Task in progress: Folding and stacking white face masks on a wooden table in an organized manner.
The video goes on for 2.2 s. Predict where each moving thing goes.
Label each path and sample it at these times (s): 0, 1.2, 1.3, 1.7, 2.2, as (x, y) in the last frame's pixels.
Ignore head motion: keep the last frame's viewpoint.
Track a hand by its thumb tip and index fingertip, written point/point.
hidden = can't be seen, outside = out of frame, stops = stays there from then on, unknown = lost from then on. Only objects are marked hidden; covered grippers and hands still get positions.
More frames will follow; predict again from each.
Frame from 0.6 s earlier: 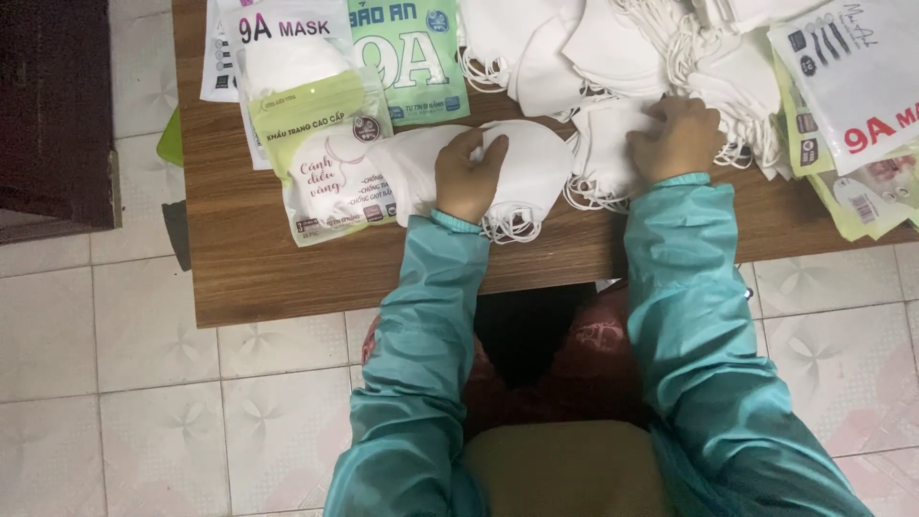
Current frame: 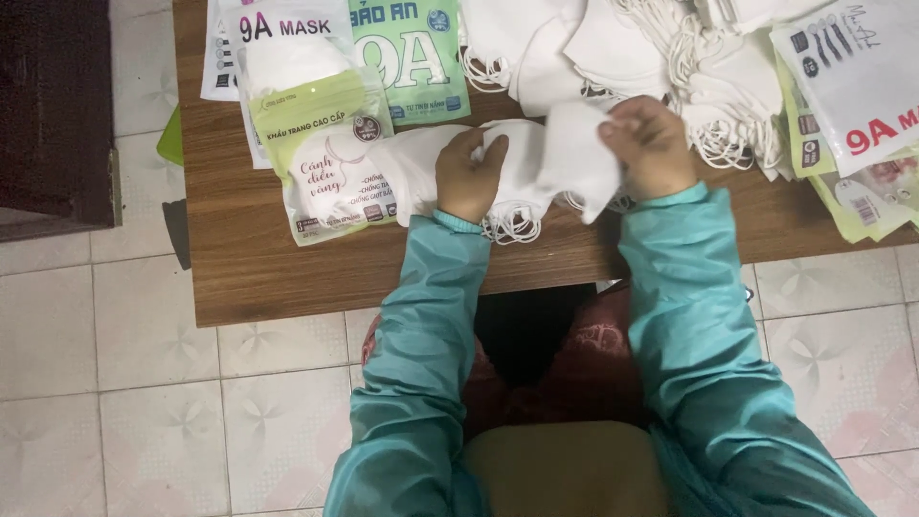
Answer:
white face mask: (580, 158) (522, 165) (522, 165) (522, 153) hidden
white face mask: hidden (605, 144) (605, 144) (598, 147) (535, 169)
left hand: (500, 138)/(494, 144) (496, 133)/(486, 125) (494, 132)/(488, 123) (493, 128)/(488, 112) (521, 127)/(517, 130)
right hand: (601, 127)/(611, 115) (623, 139)/(637, 125) (625, 135)/(640, 123) (604, 127)/(616, 120) (535, 157)/(555, 141)

